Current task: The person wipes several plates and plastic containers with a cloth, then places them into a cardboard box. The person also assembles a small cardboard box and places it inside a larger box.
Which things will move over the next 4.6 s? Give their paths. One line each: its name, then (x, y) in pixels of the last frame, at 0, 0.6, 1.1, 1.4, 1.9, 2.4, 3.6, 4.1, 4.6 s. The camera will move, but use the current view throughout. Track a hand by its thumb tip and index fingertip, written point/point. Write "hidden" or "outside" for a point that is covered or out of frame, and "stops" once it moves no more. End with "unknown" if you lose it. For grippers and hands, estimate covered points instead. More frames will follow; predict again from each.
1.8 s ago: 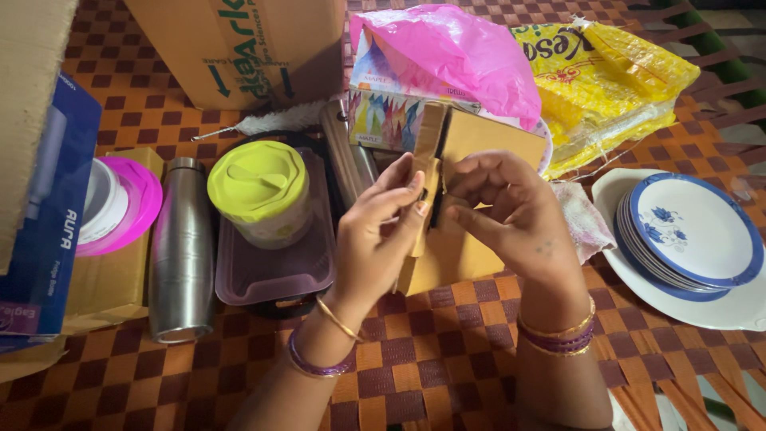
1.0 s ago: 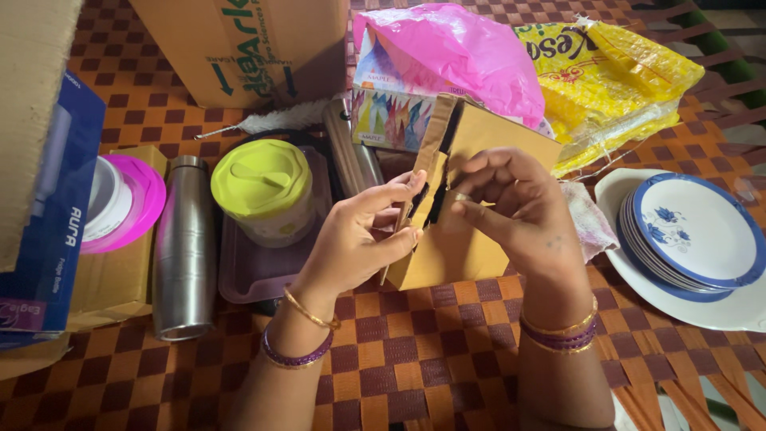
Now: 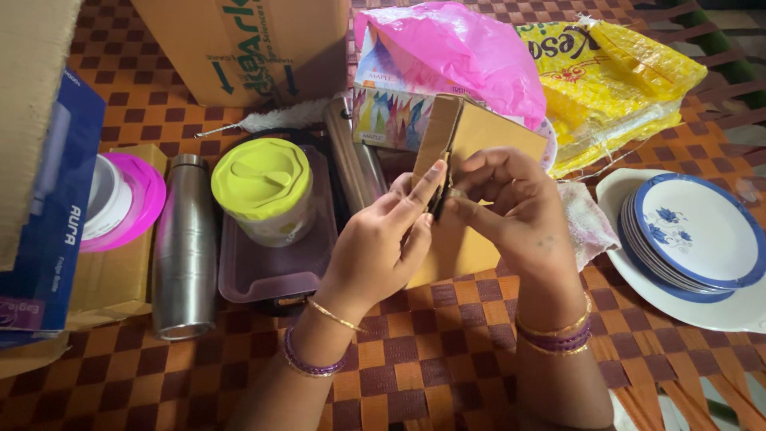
small brown cardboard box: (464, 194) (451, 199) (455, 199) (457, 199) (460, 200) (462, 200) (459, 185) (443, 150) (458, 161)
left hand: (426, 217)/(438, 166) (418, 209)/(425, 175) (438, 224)/(425, 176) (446, 227)/(431, 177) (445, 223)/(430, 177) (447, 226)/(436, 182) (409, 204)/(403, 174) (334, 170)/(323, 144) (344, 174)/(340, 168)
right hand: (458, 206)/(468, 168) (439, 207)/(443, 173) (456, 206)/(455, 181) (453, 211)/(460, 185) (466, 210)/(460, 179) (459, 208)/(460, 186) (459, 186)/(476, 157) (510, 163)/(553, 100) (509, 185)/(578, 108)

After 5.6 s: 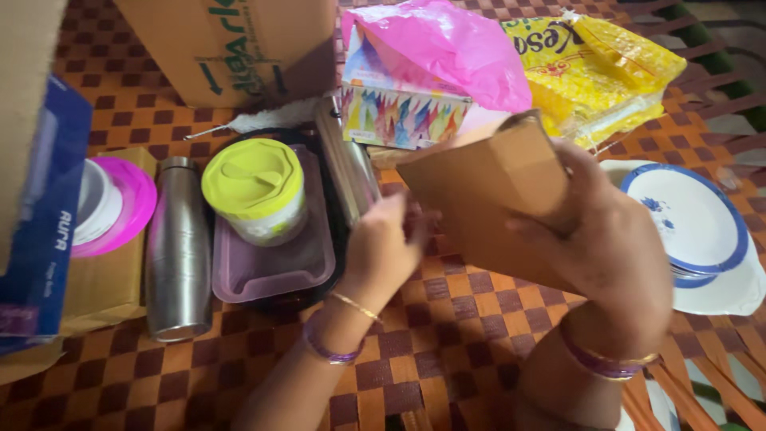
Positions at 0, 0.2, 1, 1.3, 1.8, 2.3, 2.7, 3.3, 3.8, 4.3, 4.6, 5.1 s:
small brown cardboard box: (497, 204) (456, 204) (478, 198) (480, 200) (493, 200) (485, 198) (488, 195) (491, 195) (500, 196) (501, 192) (499, 192) (510, 189)
left hand: (433, 216)/(417, 198) (447, 227)/(391, 148) (445, 221)/(409, 154) (438, 225)/(418, 170) (438, 226)/(430, 165) (435, 226)/(442, 173) (435, 222)/(441, 171) (461, 243)/(458, 183) (471, 188)/(431, 166) (475, 209)/(408, 174) (473, 212)/(407, 174) (471, 209)/(429, 160)
right hand: (513, 221)/(559, 146) (472, 254)/(500, 165) (501, 207)/(506, 140) (509, 202)/(505, 153) (498, 194)/(518, 147) (519, 200)/(520, 172) (513, 213)/(509, 179) (501, 218)/(503, 195) (504, 209)/(507, 192) (513, 221)/(550, 166) (578, 173)/(589, 157) (648, 135)/(616, 127)

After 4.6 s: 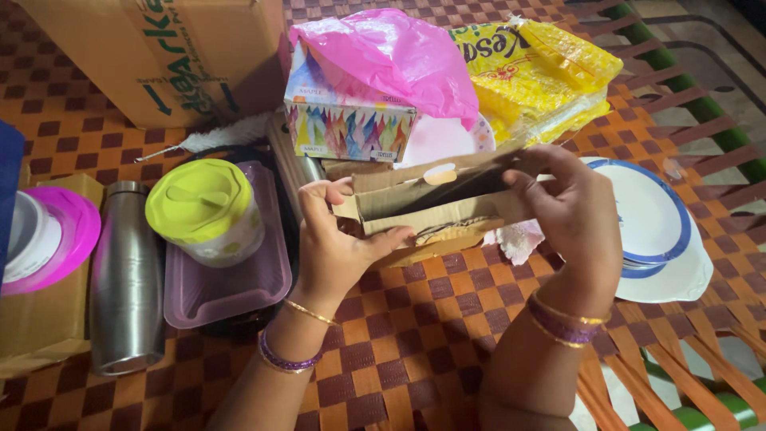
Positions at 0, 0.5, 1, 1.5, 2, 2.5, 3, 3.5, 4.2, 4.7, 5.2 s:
small brown cardboard box: (437, 206) (442, 204) (442, 200) (443, 200) (442, 197) (443, 198) (441, 204) (441, 223) (446, 225) (441, 220) (436, 215)
stack of white plates with yellow and blue floral rims: (445, 141) (445, 141) (445, 141) (445, 141) (456, 134) (575, 114) (661, 85) (539, 155) (462, 201) (446, 200) (437, 203)
left hand: (410, 229)/(338, 196) (407, 226)/(359, 181) (408, 225)/(363, 173) (406, 226)/(360, 171) (406, 227)/(363, 170) (407, 228)/(364, 171) (411, 232)/(362, 171) (410, 235)/(359, 170) (410, 250)/(356, 209) (395, 223)/(364, 198) (394, 223)/(370, 202)
right hand: (513, 182)/(525, 164) (580, 140)/(550, 133) (512, 148)/(500, 144) (509, 150)/(498, 144) (510, 147)/(500, 139) (585, 159)/(618, 150) (673, 156)/outside (585, 170)/(694, 164) (536, 188)/(536, 166) (500, 192)/(492, 159) (484, 197)/(457, 178)

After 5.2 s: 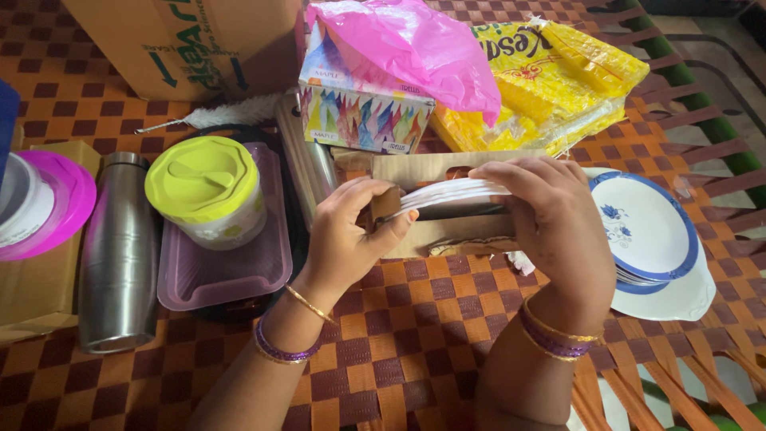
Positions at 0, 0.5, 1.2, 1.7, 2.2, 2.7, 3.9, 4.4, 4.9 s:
small brown cardboard box: (457, 210) (457, 209) (456, 209) (455, 210) (434, 216) (436, 217) (425, 213) stops
stack of white plates with yellow and blue floral rims: (461, 196) (459, 199) (458, 200) (453, 204) (440, 195) stops
left hand: (414, 214)/(390, 191) (416, 217)/(393, 191) (416, 218)/(393, 194) (416, 220)/(394, 193) (405, 207)/(387, 183) (406, 209)/(385, 180) (402, 207)/(384, 180) stops
right hand: (509, 194)/(484, 172) (503, 199)/(473, 175) (481, 208)/(469, 177) (478, 208)/(465, 186) (457, 200)/(446, 190) (476, 207)/(419, 198) (460, 194)/(442, 184) (465, 192)/(441, 186) (477, 217)/(442, 196)

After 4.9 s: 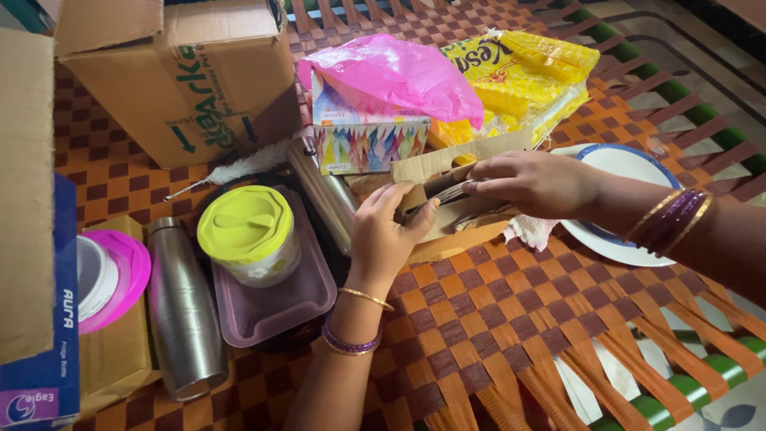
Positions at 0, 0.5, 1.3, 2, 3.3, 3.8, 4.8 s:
small brown cardboard box: (455, 206) (457, 207) (455, 206) (459, 204) (486, 197) (492, 194) (503, 209)
left hand: (436, 202)/(414, 185) (434, 202)/(410, 184) (434, 201)/(410, 183) (431, 200)/(408, 178) (459, 234)/(429, 193) (458, 221)/(432, 195) (454, 220)/(460, 191)
right hand: (498, 203)/(465, 190) (489, 183)/(460, 184) (492, 183)/(458, 188) (500, 208)/(461, 188) (551, 198)/(546, 169) (537, 193)/(551, 172) (542, 193)/(544, 182)

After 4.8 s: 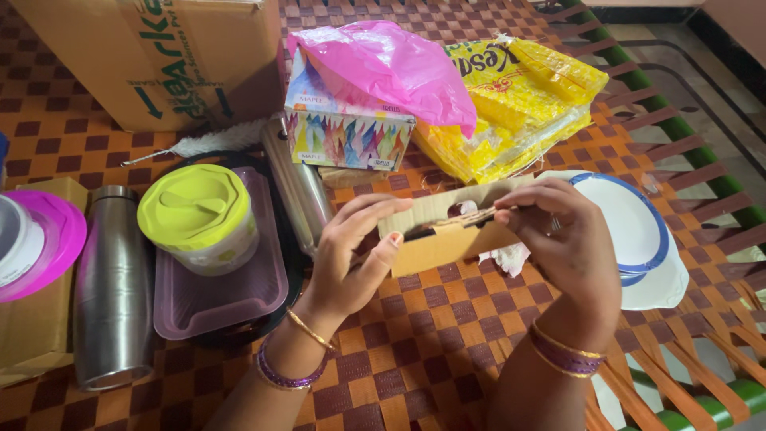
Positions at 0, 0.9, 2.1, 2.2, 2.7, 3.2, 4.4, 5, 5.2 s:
small brown cardboard box: (452, 227) (459, 227) (444, 225) (445, 225) (448, 227) (448, 228) (434, 221) stops
left hand: (395, 233)/(407, 202) (420, 241)/(418, 210) (447, 197)/(443, 183) (447, 193)/(443, 184) (448, 196)/(448, 189) (448, 196)/(446, 193) (428, 180)/(423, 164) (428, 170)/(436, 150) (421, 178)/(435, 175)
right hand: (498, 217)/(501, 205) (513, 245)/(516, 224) (491, 211)/(493, 200) (490, 211)/(492, 200) (494, 213)/(493, 201) (492, 215)/(491, 203) (445, 218)/(451, 189) (463, 200)/(468, 184) (460, 202)/(471, 180)

